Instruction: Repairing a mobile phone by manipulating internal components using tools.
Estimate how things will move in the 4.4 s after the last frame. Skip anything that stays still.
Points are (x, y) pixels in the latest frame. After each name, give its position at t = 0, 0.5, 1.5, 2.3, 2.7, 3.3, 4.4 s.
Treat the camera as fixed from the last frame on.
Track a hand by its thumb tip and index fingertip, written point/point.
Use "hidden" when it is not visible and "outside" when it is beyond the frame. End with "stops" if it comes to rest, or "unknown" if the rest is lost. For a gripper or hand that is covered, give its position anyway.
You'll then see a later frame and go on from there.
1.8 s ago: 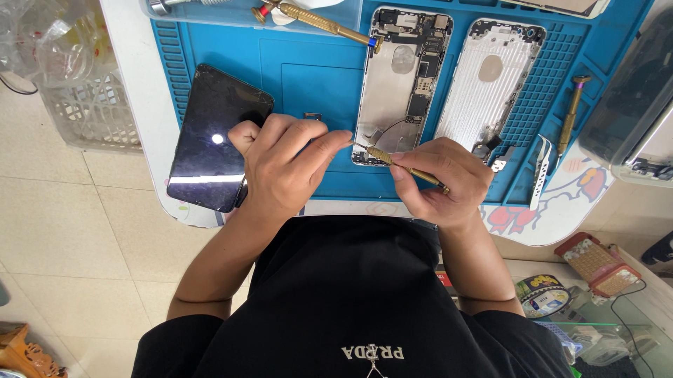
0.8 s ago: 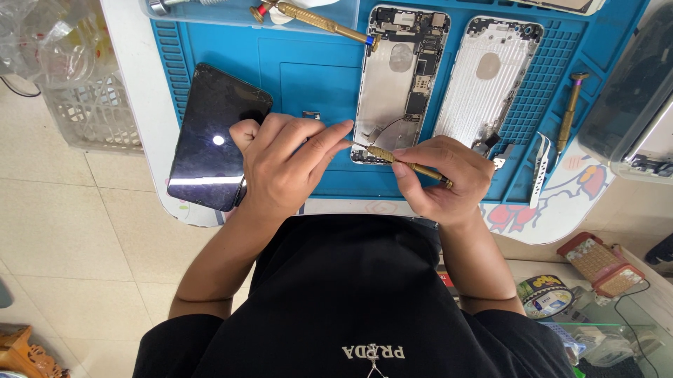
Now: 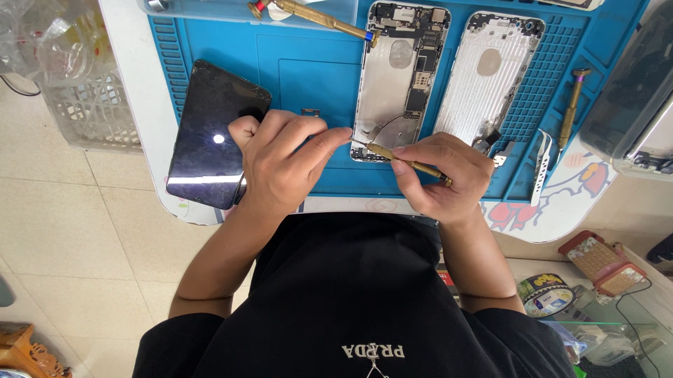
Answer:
brass precision screwdriver: (408, 161) (448, 172) (526, 188) (516, 184) (514, 185) (512, 194) (511, 195)
left hand: (343, 137)/(346, 132) (354, 143)/(353, 130) (440, 174)/(457, 161) (439, 177)/(455, 164) (440, 176)/(456, 165) (464, 180)/(461, 153) (455, 178)/(454, 163)
right hand: (396, 155)/(404, 150) (436, 168)/(448, 163) (494, 169)/(509, 164) (484, 167)/(492, 162) (482, 166)/(491, 162) (474, 179)/(484, 171) (472, 183)/(481, 175)

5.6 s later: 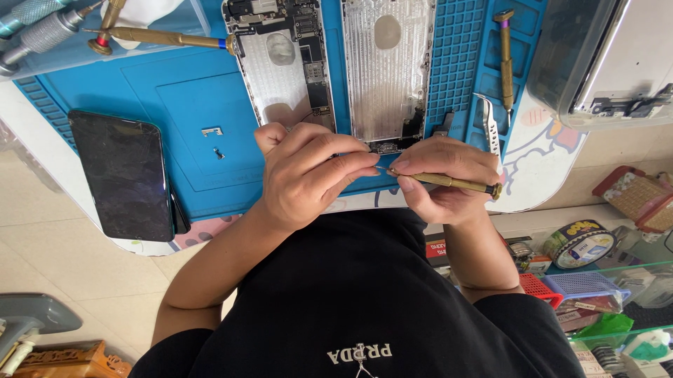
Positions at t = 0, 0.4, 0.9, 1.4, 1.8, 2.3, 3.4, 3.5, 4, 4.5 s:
brass precision screwdriver: (442, 180) (444, 179) (464, 176) (449, 172) (446, 176) (438, 181) (423, 161) (424, 166) (418, 186) hidden
left hand: (378, 171)/(372, 158) (378, 174)/(373, 153) (376, 167)/(379, 150) (372, 165)/(386, 149) (373, 168)/(385, 152) (372, 169)/(384, 153) (370, 174)/(383, 160) (369, 175)/(383, 160) (368, 179)/(385, 164) (369, 182)/(384, 167)
right hand: (399, 174)/(406, 163) (403, 173)/(409, 163) (423, 155)/(431, 152) (409, 152)/(420, 150) (409, 152)/(417, 152) (401, 154)/(410, 155) (394, 160)/(458, 149) (398, 162)/(450, 156) (418, 194)/(440, 191) (409, 199)/(430, 184)

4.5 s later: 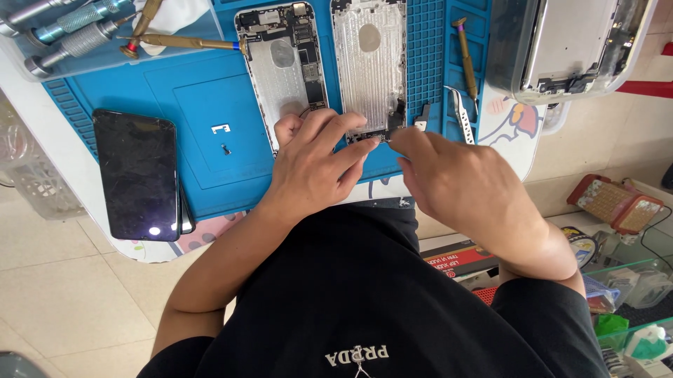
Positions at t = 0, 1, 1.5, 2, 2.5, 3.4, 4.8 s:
brass precision screwdriver: hidden hidden hidden (394, 153) (296, 164) (355, 141) (352, 151)
left hand: (362, 161)/(375, 144) (360, 161)/(371, 147) (360, 162)/(372, 146) (313, 162)/(317, 134) (192, 158)/(196, 143) (287, 154)/(270, 128) (268, 175)/(252, 162)
right hand: (398, 164)/(416, 149) (385, 158)/(399, 147) (386, 158)/(397, 157) (382, 155)/(381, 141) (282, 162)/(279, 155) (340, 140)/(346, 134) (350, 156)/(351, 144)

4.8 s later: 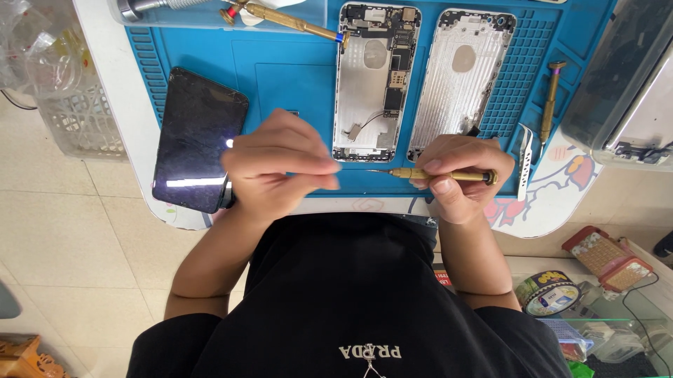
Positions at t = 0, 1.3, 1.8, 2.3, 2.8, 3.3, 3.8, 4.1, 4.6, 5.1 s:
brass precision screwdriver: (433, 174) (422, 176) (420, 175) (419, 174) (504, 164) (483, 188) (478, 188) (477, 189) (478, 198) (464, 199)
left hand: (347, 179)/(335, 164) (362, 178)/(353, 158) (363, 179)/(354, 159) (368, 188)/(353, 145) (383, 166)/(391, 151) (404, 175)/(422, 160) stops
right hand: (433, 180)/(431, 166) (420, 183)/(419, 168) (416, 181)/(415, 168) (416, 178)/(416, 165) (485, 168)/(495, 160) (459, 173)/(466, 168) (452, 169)/(457, 166) (452, 170)/(458, 168) (453, 175)/(462, 173) (444, 176)/(451, 174)

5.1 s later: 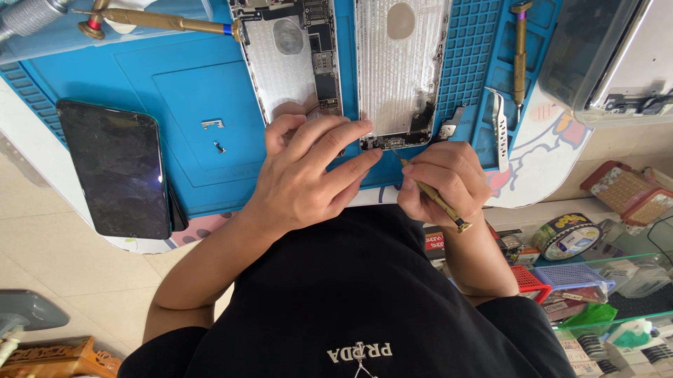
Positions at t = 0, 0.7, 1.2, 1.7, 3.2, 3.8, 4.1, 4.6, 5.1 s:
brass precision screwdriver: (431, 192) (428, 191) (435, 188) (440, 182) hidden (400, 184) (400, 181) (396, 181) (412, 184)
left hand: (362, 176)/(378, 156) (362, 175)/(378, 156) (361, 175)/(377, 158) (357, 180)/(374, 162) (401, 202)/(411, 185) (368, 201)/(379, 160) (363, 186)/(369, 155) (362, 180)/(370, 154) (362, 177)/(368, 154)
right hand: (406, 167)/(413, 166) (405, 167)/(410, 165) (409, 167)/(414, 163) (405, 161)/(416, 157) (390, 257)/(409, 201) (406, 207)/(424, 196) (401, 201)/(423, 183) (394, 197)/(425, 200) (394, 183)/(434, 202)

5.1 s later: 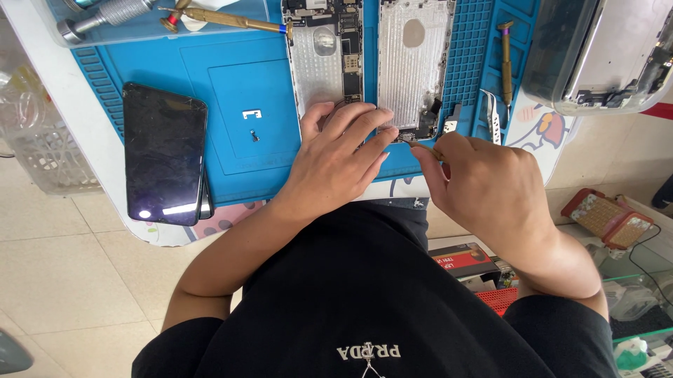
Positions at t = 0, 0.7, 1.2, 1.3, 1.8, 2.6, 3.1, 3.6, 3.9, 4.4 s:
brass precision screwdriver: (431, 153) (468, 160) (415, 164) (415, 163) (412, 161) (421, 140) (453, 168) (432, 178) (431, 173) (439, 183)
small dark metal bracket: (254, 135) (254, 135) (254, 135) (254, 135) (259, 137) hidden hidden (396, 187) (393, 187) (392, 194)
left hand: (383, 157)/(391, 133) (308, 158)/(302, 143) (251, 152)/(242, 152) (252, 152)/(243, 151) (255, 152)/(246, 151) (287, 173)/(275, 171) (373, 206)/(375, 197) (390, 206)/(393, 196) (388, 205)/(389, 196) (389, 199)/(387, 189)
right hand: (415, 153)/(450, 168) (442, 158)/(455, 148) (402, 162)/(412, 147) (402, 162)/(411, 145) (397, 164)/(405, 147) (443, 146)/(422, 148) (432, 185)/(426, 171) (406, 197)/(402, 193) (402, 197)/(403, 196) (400, 196)/(403, 193)

